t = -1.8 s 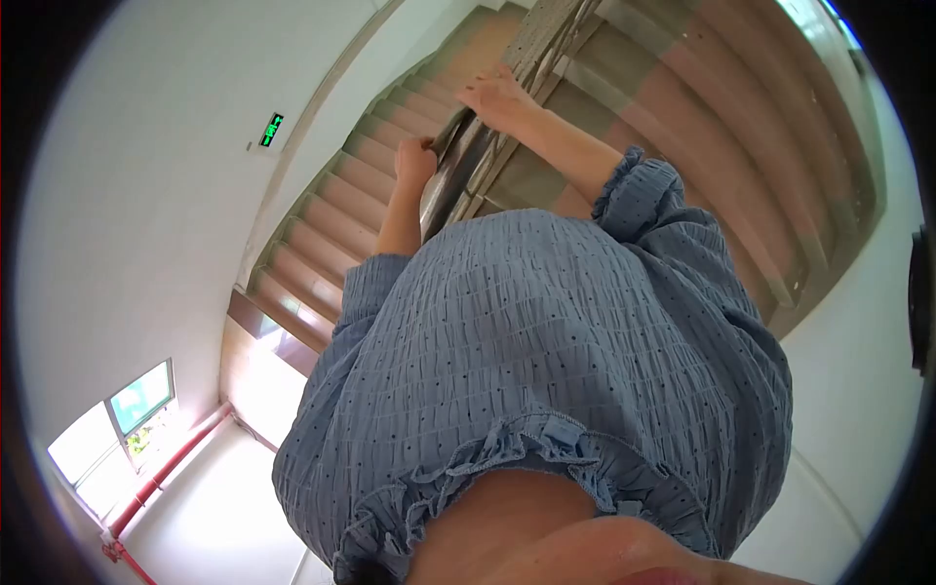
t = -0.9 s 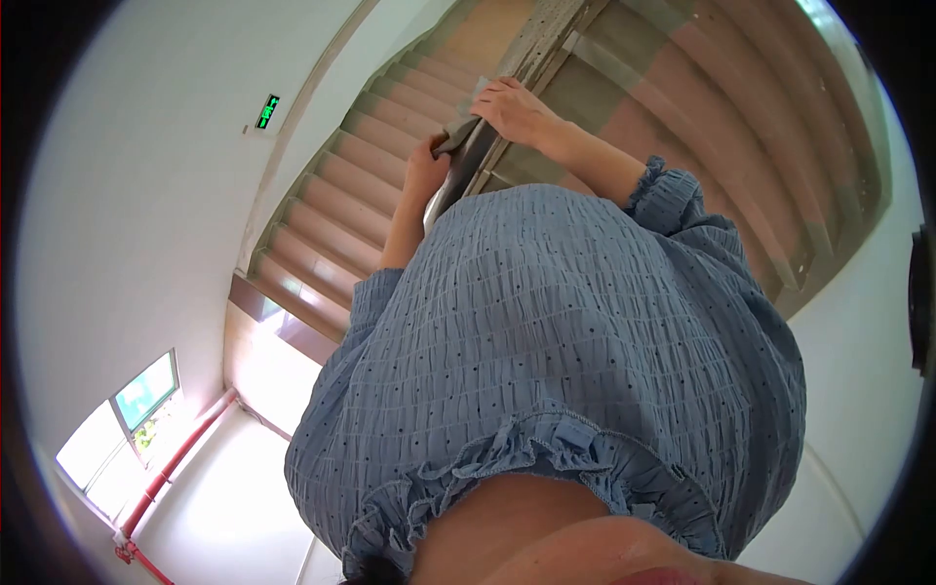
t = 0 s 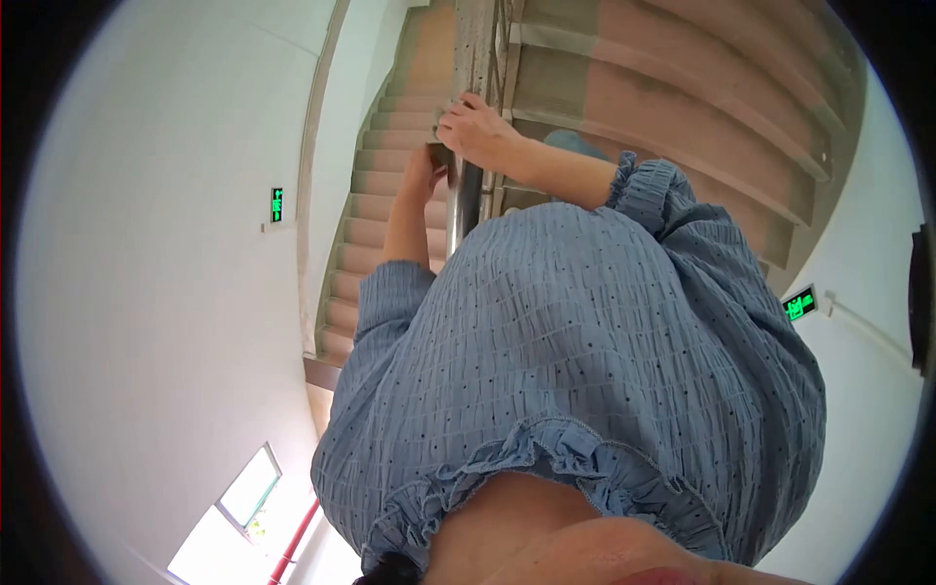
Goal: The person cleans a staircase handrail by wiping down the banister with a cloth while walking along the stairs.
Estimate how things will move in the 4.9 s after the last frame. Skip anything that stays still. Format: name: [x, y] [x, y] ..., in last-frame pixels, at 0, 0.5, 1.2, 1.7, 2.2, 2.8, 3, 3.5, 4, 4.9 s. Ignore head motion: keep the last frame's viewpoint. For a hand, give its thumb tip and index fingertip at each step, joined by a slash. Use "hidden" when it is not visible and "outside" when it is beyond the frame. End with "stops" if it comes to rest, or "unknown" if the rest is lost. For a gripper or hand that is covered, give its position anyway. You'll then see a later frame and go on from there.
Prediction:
gray cleaning cloth: [440, 145] [399, 27] [464, 113] [400, 189] [430, 185] [410, 163] [408, 170] [414, 66] [398, 133] [471, 157]
left hand: [429, 141]/[441, 142] [391, 43]/[413, 32] [456, 132]/[452, 133] [387, 220]/[382, 214] [423, 217]/[424, 213] [387, 184]/[386, 178] [382, 192]/[380, 183] [386, 95]/[387, 86] [365, 178]/[366, 164] [447, 201]/[446, 192]
right hand: [453, 136]/[451, 136] [410, 68]/[401, 63] [492, 93]/[491, 96] [425, 181]/[417, 174] [455, 188]/[459, 176] [434, 159]/[424, 145] [435, 158]/[427, 146] [443, 55]/[428, 36] [436, 118]/[421, 95] [509, 160]/[501, 152]

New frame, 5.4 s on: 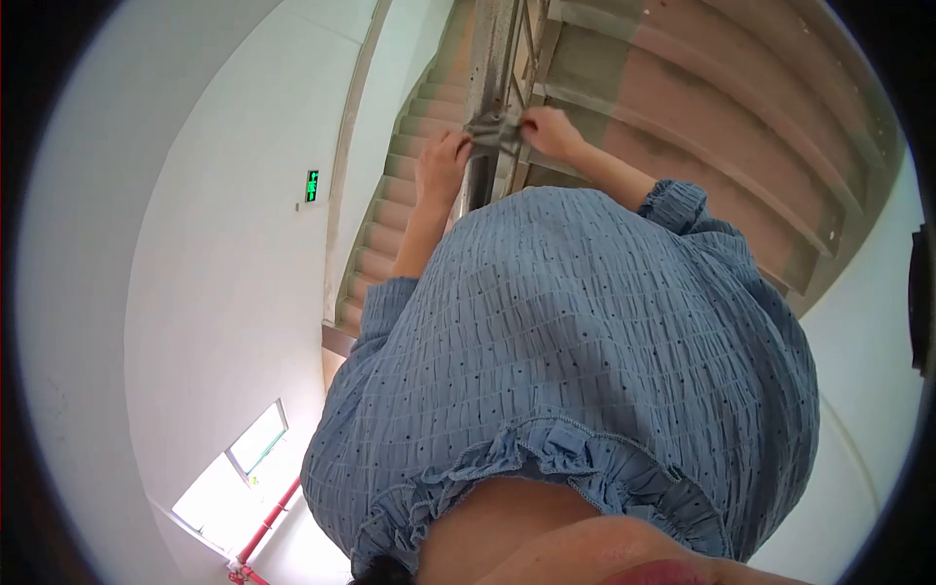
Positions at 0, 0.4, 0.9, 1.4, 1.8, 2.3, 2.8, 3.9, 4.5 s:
gray cleaning cloth: [494, 133] [510, 95] [491, 110] [465, 112] [433, 135] [414, 150] [371, 199] [360, 223] [344, 213]
left hand: [471, 146]/[469, 139] [488, 117]/[488, 110] [473, 154]/[470, 146] [458, 152]/[457, 148] [416, 168]/[413, 164] [397, 187]/[400, 181] [358, 224]/[361, 215] [350, 245]/[352, 237] [337, 233]/[337, 226]
right hand: [523, 139]/[520, 132] [534, 101]/[536, 93] [517, 100]/[510, 88] [494, 99]/[480, 93] [462, 115]/[452, 114] [440, 135]/[427, 130] [388, 177]/[382, 176] [373, 208]/[365, 207] [359, 201]/[352, 200]

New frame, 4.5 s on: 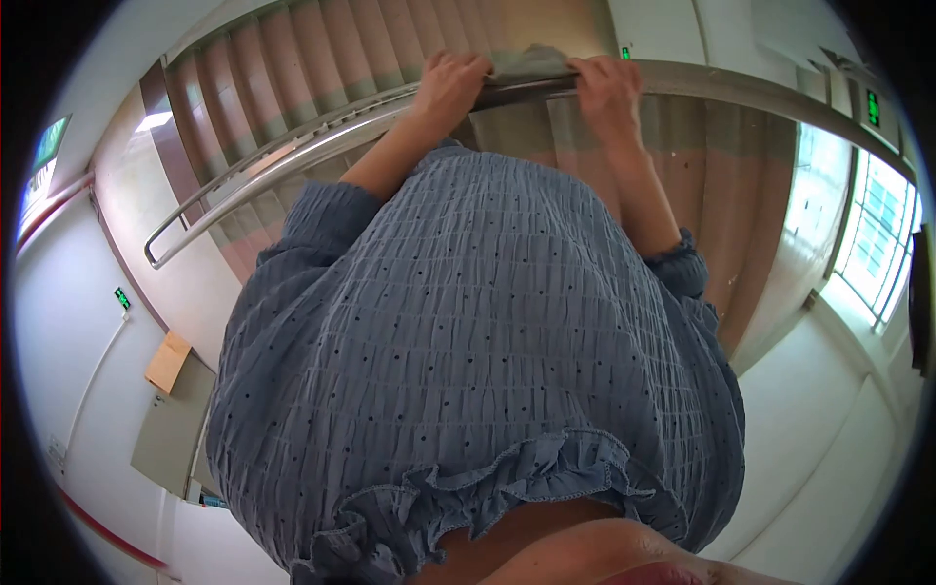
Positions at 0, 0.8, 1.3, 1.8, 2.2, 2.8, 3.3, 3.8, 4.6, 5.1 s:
gray cleaning cloth: [529, 66] [415, 81] [431, 71] [392, 75] [440, 69] [607, 70] [670, 94] [653, 118] [650, 89] [577, 75]
left hand: [476, 77]/[485, 69] [366, 93]/[370, 85] [377, 101]/[381, 95] [349, 108]/[349, 100] [393, 108]/[396, 103] [563, 74]/[566, 68] [634, 98]/[634, 94] [623, 123]/[626, 121] [609, 105]/[619, 98] [515, 80]/[524, 72]
right hand: [580, 76]/[570, 65] [473, 87]/[462, 75] [503, 76]/[489, 60] [452, 85]/[439, 78] [510, 89]/[496, 80] [657, 83]/[644, 76] [705, 113]/[705, 102] [682, 135]/[679, 132] [678, 110]/[683, 104] [625, 95]/[623, 77]

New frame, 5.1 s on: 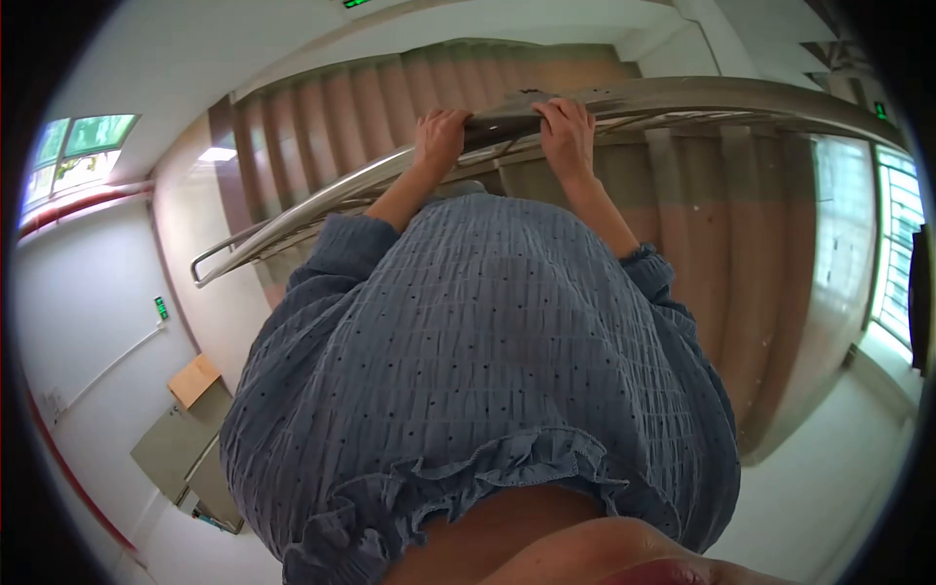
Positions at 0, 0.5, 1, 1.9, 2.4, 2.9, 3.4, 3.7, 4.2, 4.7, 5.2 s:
gray cleaning cloth: [506, 113] [470, 121] [504, 84] [533, 84] [428, 141] [407, 132] [363, 162] [371, 155] [391, 146] [409, 138] [374, 143]
left hand: [462, 124]/[469, 117] [432, 128]/[443, 118] [460, 100]/[469, 91] [483, 105]/[492, 97] [390, 169]/[401, 158] [378, 161]/[386, 150] [342, 184]/[344, 173] [346, 176]/[347, 164] [369, 170]/[370, 159] [385, 166]/[385, 156] [349, 175]/[351, 161]
right hand: [544, 121]/[539, 107] [509, 111]/[501, 107] [550, 93]/[543, 84] [586, 101]/[577, 87] [477, 156]/[468, 146] [456, 138]/[441, 130] [398, 172]/[387, 162] [405, 162]/[400, 152] [428, 148]/[426, 139] [446, 139]/[444, 131] [410, 139]/[403, 132]

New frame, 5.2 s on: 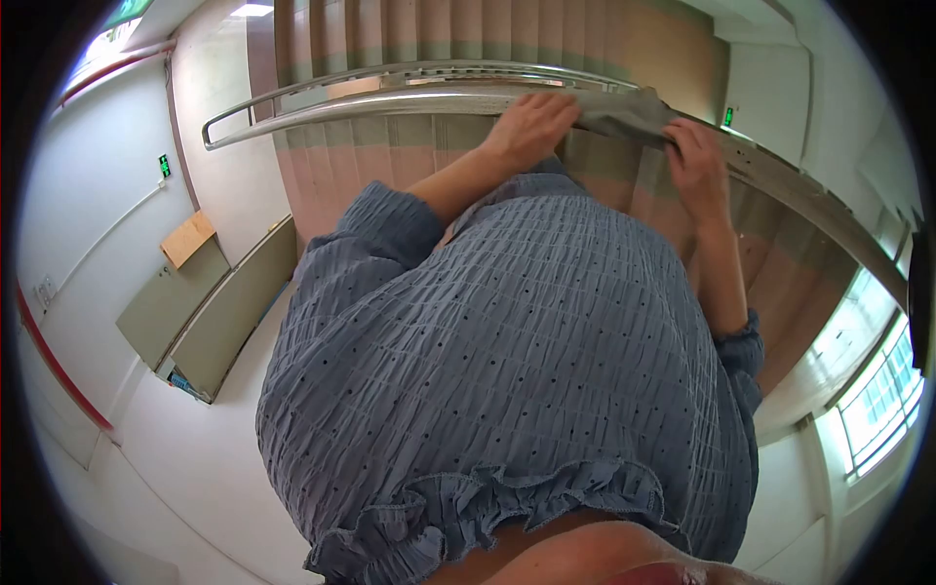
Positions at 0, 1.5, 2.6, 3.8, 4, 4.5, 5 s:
gray cleaning cloth: [623, 114] [496, 122] [598, 142] [714, 210] [670, 194] [754, 174] [787, 204]
left hand: [563, 129]/[574, 113] [455, 132]/[463, 122] [548, 159]/[553, 150] [666, 206]/[680, 199] [628, 181]/[644, 171] [701, 173]/[717, 170] [737, 191]/[753, 184]
right hand: [671, 143]/[671, 130] [546, 136]/[540, 130] [644, 175]/[637, 165] [741, 237]/[746, 226] [711, 228]/[713, 212] [791, 212]/[790, 193] [814, 245]/[817, 228]

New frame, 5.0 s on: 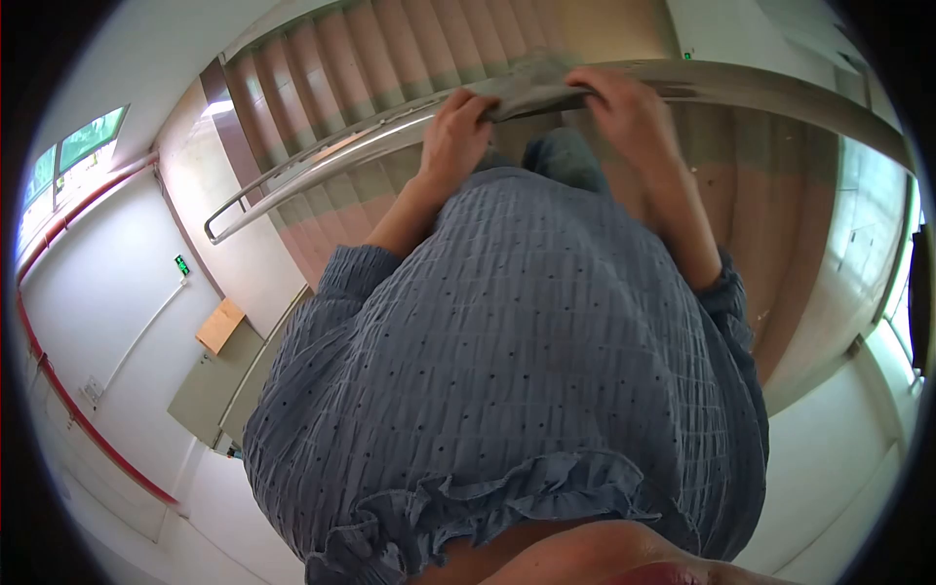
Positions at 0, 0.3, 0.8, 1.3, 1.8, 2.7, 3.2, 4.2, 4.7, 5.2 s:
gray cleaning cloth: [531, 88] [563, 76] [541, 103] [574, 92] [576, 99] [560, 114] [535, 107] [558, 115] [657, 104] [713, 108]
left hand: [483, 119]/[494, 100] [506, 92]/[515, 79] [494, 117]/[505, 106] [522, 102]/[534, 96] [523, 124]/[535, 116] [509, 121]/[520, 113] [486, 132]/[500, 117] [510, 118]/[521, 111] [607, 115]/[614, 106] [667, 136]/[673, 129]
right hand: [590, 97]/[574, 78] [615, 70]/[601, 59] [595, 122]/[584, 108] [625, 96]/[615, 80] [627, 117]/[619, 100] [609, 117]/[601, 104] [578, 116]/[567, 106] [600, 126]/[590, 116] [691, 121]/[693, 106] [743, 126]/[742, 112]

